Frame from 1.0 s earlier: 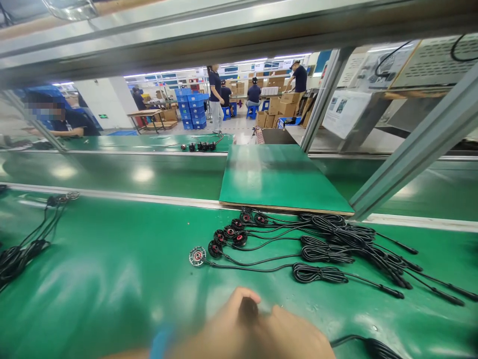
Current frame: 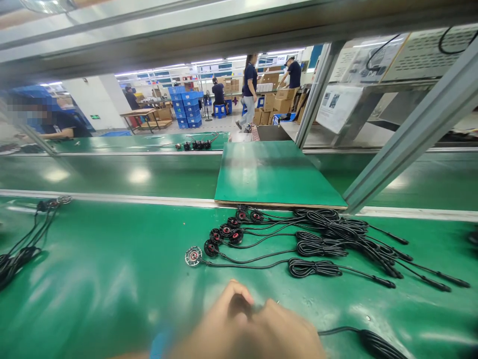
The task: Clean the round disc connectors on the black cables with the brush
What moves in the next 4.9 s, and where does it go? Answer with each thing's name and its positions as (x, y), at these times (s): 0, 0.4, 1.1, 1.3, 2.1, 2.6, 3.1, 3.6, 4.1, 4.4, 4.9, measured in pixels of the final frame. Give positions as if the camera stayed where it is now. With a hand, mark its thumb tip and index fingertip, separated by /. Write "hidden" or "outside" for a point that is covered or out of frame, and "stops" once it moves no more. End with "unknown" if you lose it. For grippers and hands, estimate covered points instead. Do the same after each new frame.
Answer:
thin black brush with pale ends: hidden hidden hidden hidden hidden hidden (301, 272) (295, 289) (304, 289) (292, 286) (254, 312)
black cable with round disc connector: (239, 306) (240, 306) (244, 308) (246, 312) (243, 316) (249, 307) (243, 296) (241, 297) (242, 300) (242, 299) (245, 309)
right hand: (251, 319)/(257, 331) (255, 319)/(257, 331) (264, 320)/(255, 315) (266, 327)/(258, 321) (253, 329)/(258, 339) (272, 318)/(271, 329) (291, 278)/(285, 281) (317, 312)/(278, 276) (321, 301)/(286, 277) (282, 286)/(280, 293) (265, 323)/(251, 318)

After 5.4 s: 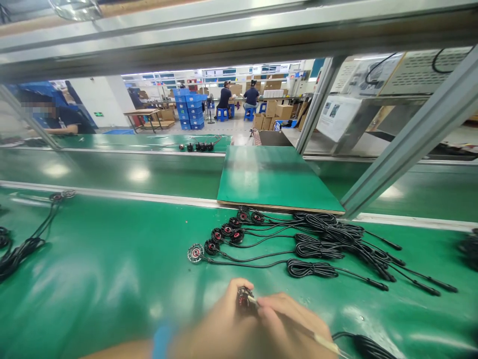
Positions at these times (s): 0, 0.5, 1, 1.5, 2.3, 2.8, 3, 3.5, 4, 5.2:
thin black brush with pale ends: (291, 323) (294, 327) (305, 315) (316, 303) (296, 301) (285, 300) (310, 293) (306, 285) (256, 293) hidden
black cable with round disc connector: (245, 300) (248, 306) (257, 303) (260, 306) (259, 303) (270, 320) (269, 314) (257, 305) hidden outside
black cable with round disc connector: (195, 253) (195, 253) (195, 253) (195, 253) (195, 253) (195, 253) (195, 253) (195, 253) (195, 253) (230, 276)
left hand: (260, 321)/(255, 291) (263, 335)/(260, 301) (258, 330)/(259, 303) (274, 328)/(262, 300) (274, 347)/(262, 303) (277, 340)/(273, 309) (275, 339)/(265, 301) (267, 326)/(257, 294) (261, 344)/(256, 348) (231, 296)/(234, 264)
right hand: (265, 313)/(256, 306) (264, 318)/(256, 314) (246, 331)/(240, 334) (285, 287)/(275, 290) (248, 326)/(245, 329) (268, 297)/(263, 318) (287, 285)/(275, 294) (288, 279)/(275, 289) (258, 302)/(269, 312) (259, 307)/(245, 286)

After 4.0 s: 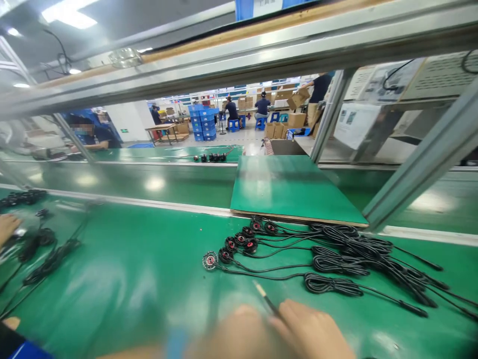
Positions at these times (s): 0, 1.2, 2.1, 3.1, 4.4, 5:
black cable with round disc connector: (210, 260) (244, 287) (257, 312) (260, 318) (259, 325) (260, 323)
left hand: outside (246, 306)/(249, 273) (252, 305)/(264, 298) (261, 312)/(270, 304) (261, 309)/(274, 319) (260, 311)/(270, 316)
right hand: (273, 315)/(286, 329) (275, 323)/(260, 298) (287, 333)/(270, 326) (274, 334)/(270, 324) (291, 336)/(288, 351) (284, 337)/(280, 350)

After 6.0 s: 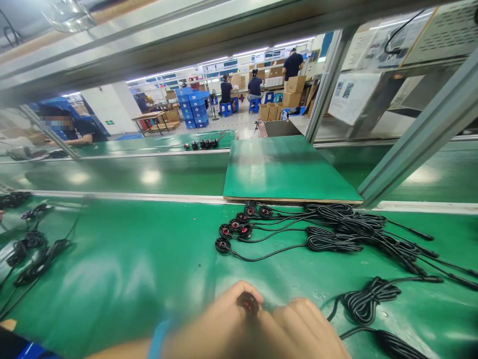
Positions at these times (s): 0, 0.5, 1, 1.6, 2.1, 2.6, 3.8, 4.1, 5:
left hand: (258, 322)/(261, 305) (254, 305)/(263, 301) (261, 307)/(260, 305) (269, 326)/(264, 293) (269, 324)/(266, 300) (267, 332)/(260, 308) (263, 321)/(255, 307) (254, 307)/(261, 302) (266, 328)/(269, 298)
right hand: (279, 321)/(263, 320) (277, 319)/(263, 321) (261, 322)/(259, 324) (269, 313)/(264, 316) (273, 325)/(266, 312) (270, 314)/(264, 320) (259, 318)/(260, 325) (264, 314)/(258, 317) (266, 316)/(267, 319)

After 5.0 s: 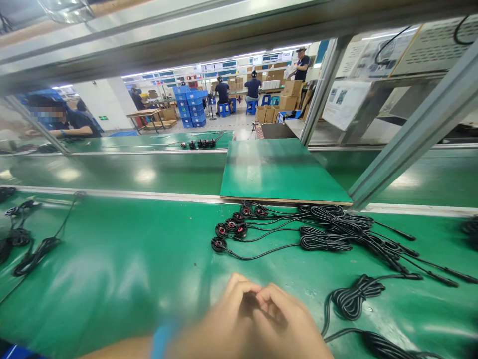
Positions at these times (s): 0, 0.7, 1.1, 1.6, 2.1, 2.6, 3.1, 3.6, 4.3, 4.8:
thin black brush with pale ends: hidden hidden (276, 276) (285, 308) (289, 317) (252, 296) (248, 296) (307, 313) (284, 310) (288, 319)
black cable with round disc connector: (250, 302) (250, 289) (246, 287) (245, 294) (246, 293) (243, 289) (243, 292) (243, 289) (247, 296) (244, 290)
left hand: (260, 324)/(263, 295) (250, 294)/(254, 272) (259, 311)/(252, 273) (252, 309)/(252, 283) (254, 311)/(252, 285) (261, 301)/(251, 279) (261, 311)/(255, 286) (259, 307)/(254, 285) (263, 318)/(260, 294) (260, 303)/(251, 280)
right hand: (260, 312)/(260, 316) (282, 310)/(277, 306) (293, 291)/(288, 295) (265, 305)/(260, 304) (258, 294)/(263, 317) (259, 309)/(252, 307) (260, 308)/(249, 308) (267, 290)/(264, 300) (257, 294)/(259, 314) (260, 296)/(255, 306)

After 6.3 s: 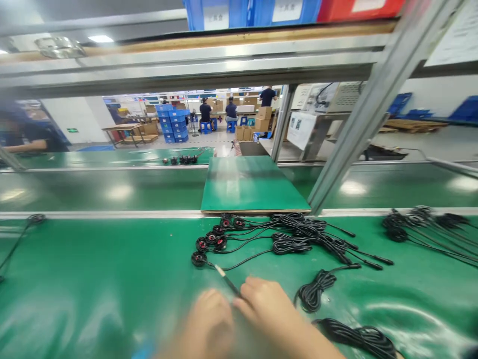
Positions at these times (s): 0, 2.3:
thin black brush with pale ends: (232, 286) (225, 264)
black cable with round disc connector: (221, 321) (309, 281)
black cable with round disc connector: (199, 259) (224, 292)
left hand: (231, 334)/(234, 334) (228, 312)/(229, 276)
right hand: (237, 297)/(248, 303) (243, 308)/(231, 298)

